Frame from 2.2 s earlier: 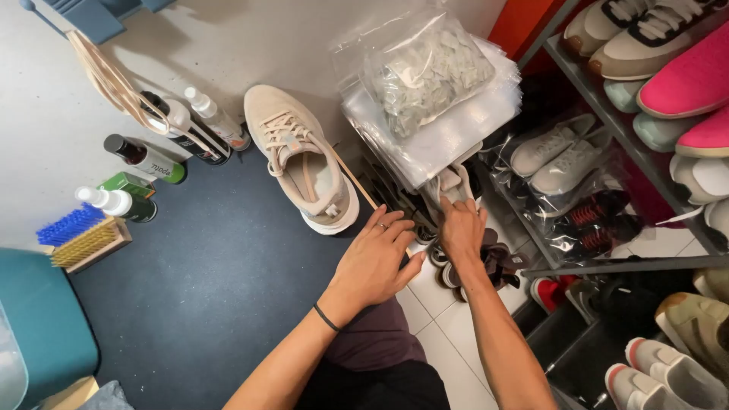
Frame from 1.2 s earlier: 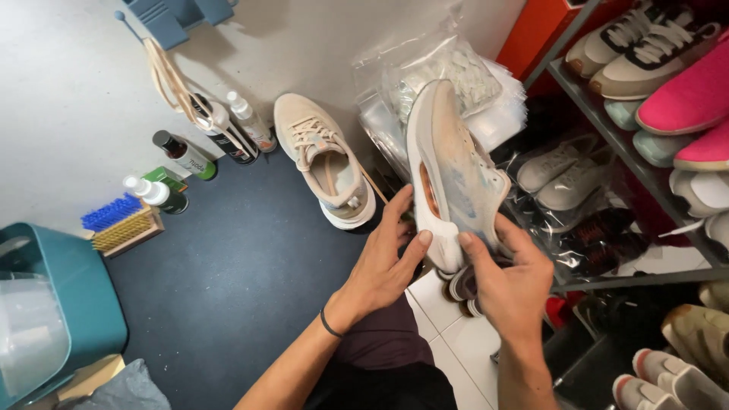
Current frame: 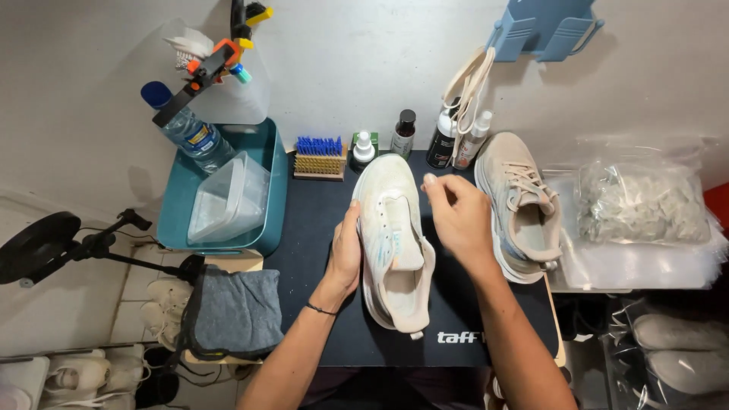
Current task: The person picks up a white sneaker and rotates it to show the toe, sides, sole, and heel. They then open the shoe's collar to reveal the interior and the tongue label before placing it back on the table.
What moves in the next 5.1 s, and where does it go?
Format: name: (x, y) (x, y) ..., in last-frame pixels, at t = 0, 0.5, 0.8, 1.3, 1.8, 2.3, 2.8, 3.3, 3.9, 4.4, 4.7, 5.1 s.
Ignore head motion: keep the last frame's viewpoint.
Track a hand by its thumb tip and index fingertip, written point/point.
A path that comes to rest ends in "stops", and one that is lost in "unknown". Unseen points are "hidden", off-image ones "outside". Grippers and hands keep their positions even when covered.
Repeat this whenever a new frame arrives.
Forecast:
white unlaced sneaker: (394, 245) (411, 257) (411, 267) (408, 273) (413, 273) (412, 275) (410, 278) (426, 241) (412, 197) (411, 184) (408, 186) (402, 184)
left hand: (360, 196)/(382, 200) (367, 207)/(374, 201) (379, 190)/(391, 203) (387, 188)/(395, 207) (407, 196)/(411, 194) (403, 197)/(407, 194) (398, 195)/(406, 194) (403, 141)/(411, 134) (376, 99)/(401, 86) (379, 98)/(403, 91) (378, 99)/(405, 105) (374, 96)/(387, 122)
right hand: (429, 177)/(426, 190) (437, 179)/(425, 198) (434, 185)/(426, 208) (438, 183)/(431, 208) (421, 197)/(425, 201) (424, 197)/(425, 198) (440, 193)/(418, 196) (454, 153)/(431, 150) (442, 96)/(422, 106) (451, 78)/(418, 83) (462, 94)/(430, 96) (454, 96)/(430, 92)

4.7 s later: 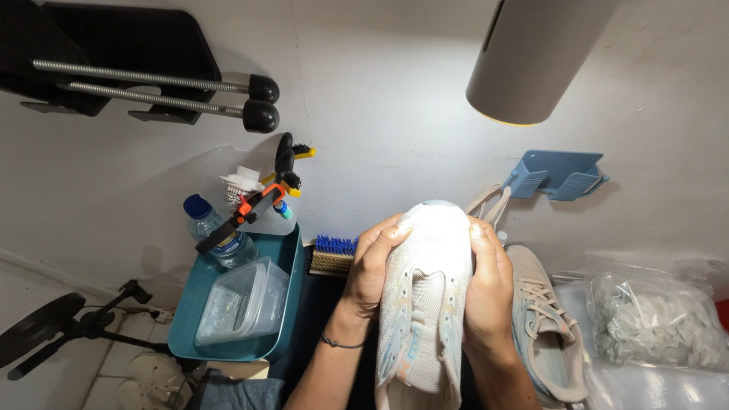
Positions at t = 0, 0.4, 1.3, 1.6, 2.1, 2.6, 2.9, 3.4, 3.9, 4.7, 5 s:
white unlaced sneaker: (425, 305) (419, 303) (429, 303) (426, 307) (440, 315) (440, 321) (430, 316) (431, 318) (441, 319) (445, 312) (446, 314)
left hand: (405, 226)/(427, 232) (402, 223)/(410, 246) (410, 227)/(426, 209) (417, 228)/(427, 209) (415, 252)/(434, 217) (413, 266)/(431, 215) (417, 268)/(430, 212) (411, 250)/(437, 210) (433, 302)/(431, 208) (421, 278)/(426, 214) (425, 277)/(427, 213)
right hand: (477, 229)/(449, 225) (470, 230)/(449, 222) (471, 224)/(450, 201) (448, 236)/(439, 201) (458, 241)/(443, 209) (456, 240)/(437, 211) (456, 234)/(439, 206) (439, 253)/(442, 210) (414, 276)/(441, 199) (431, 263)/(431, 202) (437, 254)/(430, 202)

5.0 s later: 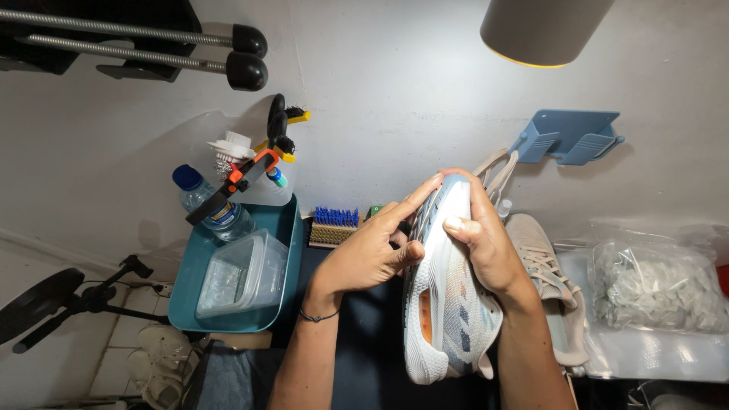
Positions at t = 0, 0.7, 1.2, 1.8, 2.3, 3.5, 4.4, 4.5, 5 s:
left hand: (429, 247)/(430, 181) (436, 262)/(431, 182) (439, 270)/(430, 185) (442, 270)/(437, 186) (432, 247)/(427, 183) (429, 245)/(425, 180) (424, 279)/(420, 180) (426, 279)/(423, 179) (432, 273)/(427, 179)
right hand: (442, 223)/(434, 169) (448, 218)/(432, 173) (452, 221)/(435, 181) (460, 204)/(437, 185) (449, 208)/(434, 169) (443, 227)/(442, 164) (445, 218)/(444, 158) stops

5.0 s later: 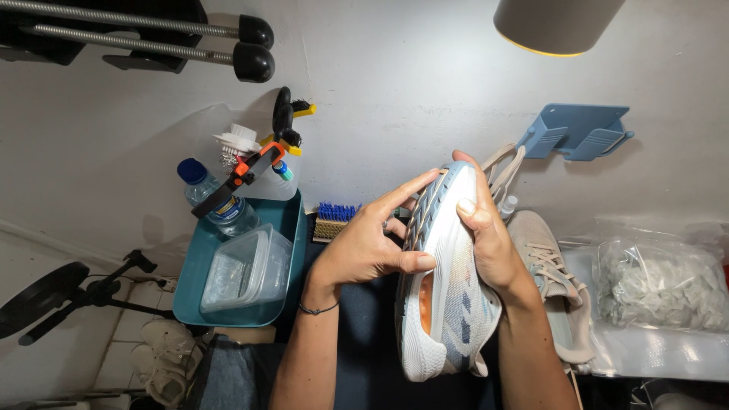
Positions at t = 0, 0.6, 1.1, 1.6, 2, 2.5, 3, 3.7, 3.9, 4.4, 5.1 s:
white unlaced sneaker: (447, 278) (439, 270) (434, 264) (433, 262) (424, 271) (422, 275) (413, 271) (407, 276) (407, 276) (405, 275) (411, 277)
left hand: (438, 269)/(433, 174) (439, 282)/(434, 173) (437, 238)/(434, 170) (433, 224)/(434, 164) (415, 204)/(435, 169) (426, 201)/(433, 180) (404, 187)/(418, 160) (403, 191)/(423, 169) (401, 193)/(424, 172) (393, 176)/(420, 159) (402, 176)/(429, 158)
right hand: (454, 210)/(450, 154) (444, 218)/(448, 151) (442, 207)/(446, 157) (447, 206)/(452, 157) (451, 196)/(452, 159) (450, 204)/(447, 166) (456, 204)/(451, 191) (446, 231)/(440, 198) (448, 235)/(442, 198) (444, 240)/(440, 192) (449, 242)/(447, 192)

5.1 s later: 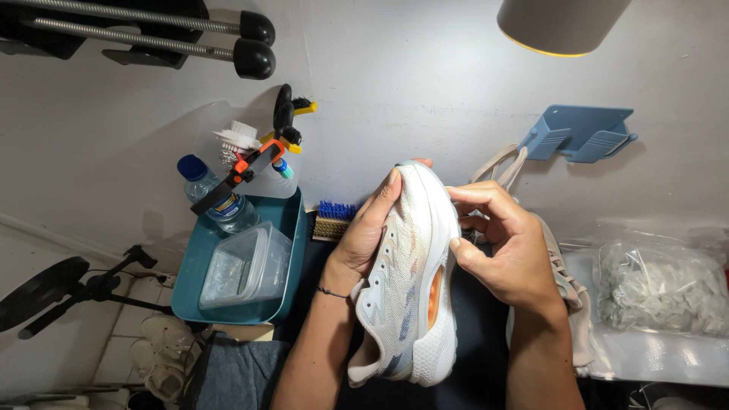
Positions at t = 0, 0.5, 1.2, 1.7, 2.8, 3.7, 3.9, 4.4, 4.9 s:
left hand: (402, 174)/(430, 157) (401, 178)/(428, 159) (410, 187)/(436, 169) (411, 184)/(437, 169) (404, 191)/(414, 183) (408, 196)/(435, 195) (403, 191)/(435, 189) (403, 192)/(434, 185) (403, 183)/(436, 177)
right hand: (449, 241)/(447, 191) (452, 240)/(453, 201) (459, 225)/(464, 214) (459, 218)/(463, 214) (452, 243)/(428, 182) (415, 243)/(439, 184) (419, 240)/(448, 193) (429, 209)/(430, 189) (471, 199)/(440, 195)

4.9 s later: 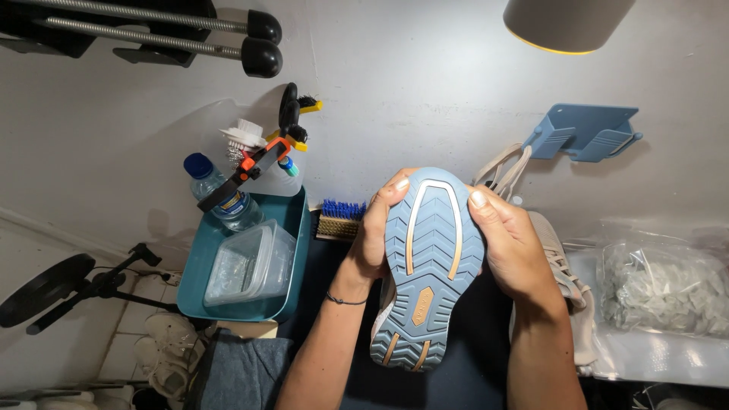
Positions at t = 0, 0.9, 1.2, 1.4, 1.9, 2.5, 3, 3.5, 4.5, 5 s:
white unlaced sneaker: (424, 268) (422, 265) (428, 265) (430, 266) (437, 266) (435, 261) (434, 266) (435, 264) (440, 249) (442, 251)
left hand: (408, 180)/(440, 174) (401, 181)/(434, 177) (412, 186)/(441, 178) (416, 189)/(446, 179) (426, 196)/(460, 180) (429, 214)/(460, 185) (445, 225)/(468, 192) (438, 216)/(465, 190) (419, 179)/(424, 147) (462, 213)/(432, 140)
right hand: (476, 196)/(444, 192) (459, 207)/(444, 181) (472, 194)/(456, 193) (476, 192)/(467, 205) (488, 183)/(476, 216) (479, 189)/(473, 195) (462, 199)/(477, 209) (474, 188)/(475, 209) (467, 181)/(459, 154) (482, 179)/(466, 154)

